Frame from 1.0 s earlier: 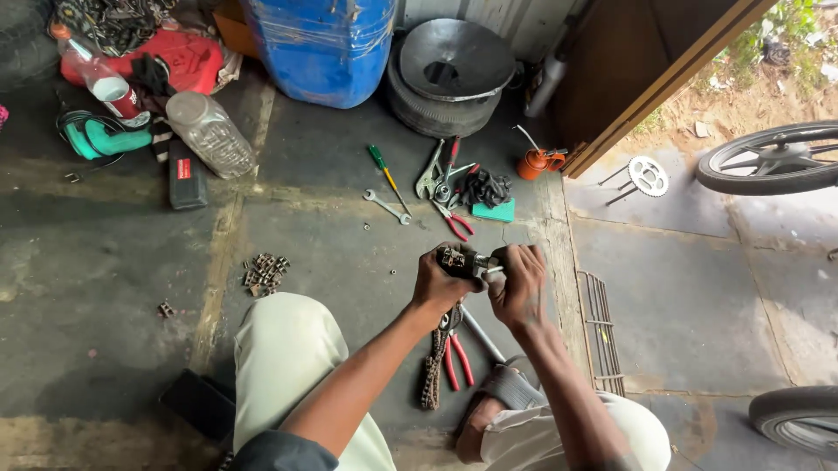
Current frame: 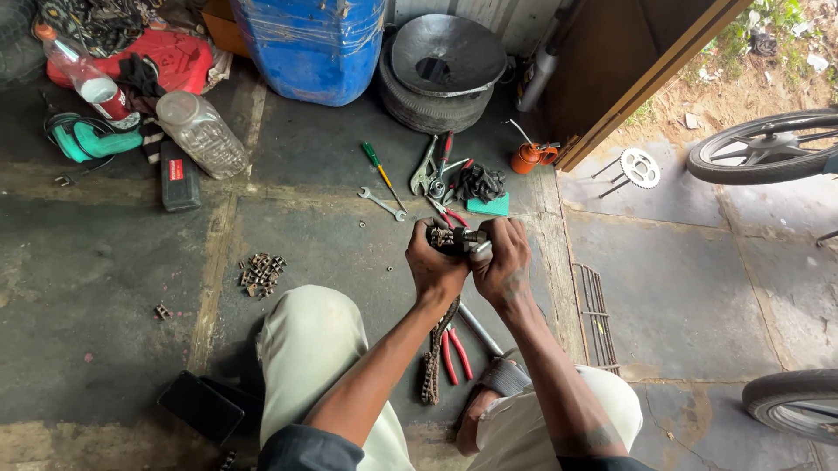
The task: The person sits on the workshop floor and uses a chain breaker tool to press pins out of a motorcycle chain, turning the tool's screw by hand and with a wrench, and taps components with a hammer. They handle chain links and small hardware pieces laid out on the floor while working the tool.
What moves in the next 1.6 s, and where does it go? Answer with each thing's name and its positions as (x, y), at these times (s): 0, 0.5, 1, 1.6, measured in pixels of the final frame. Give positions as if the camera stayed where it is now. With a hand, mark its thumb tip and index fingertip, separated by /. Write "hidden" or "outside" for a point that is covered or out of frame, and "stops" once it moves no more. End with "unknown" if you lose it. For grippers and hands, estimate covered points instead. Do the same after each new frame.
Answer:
metal chain breaker tool: (469, 245) (469, 249) (461, 294) (460, 301)
motorcycle chain: (435, 343) (428, 349) (429, 355) (426, 357)
left hand: (472, 243)/(444, 231) (467, 254)/(439, 236) (457, 315)/(434, 280) (456, 318)/(438, 288)
right hand: (471, 242)/(486, 238) (493, 248)/(509, 218) (481, 336)/(477, 281) (471, 337)/(450, 304)

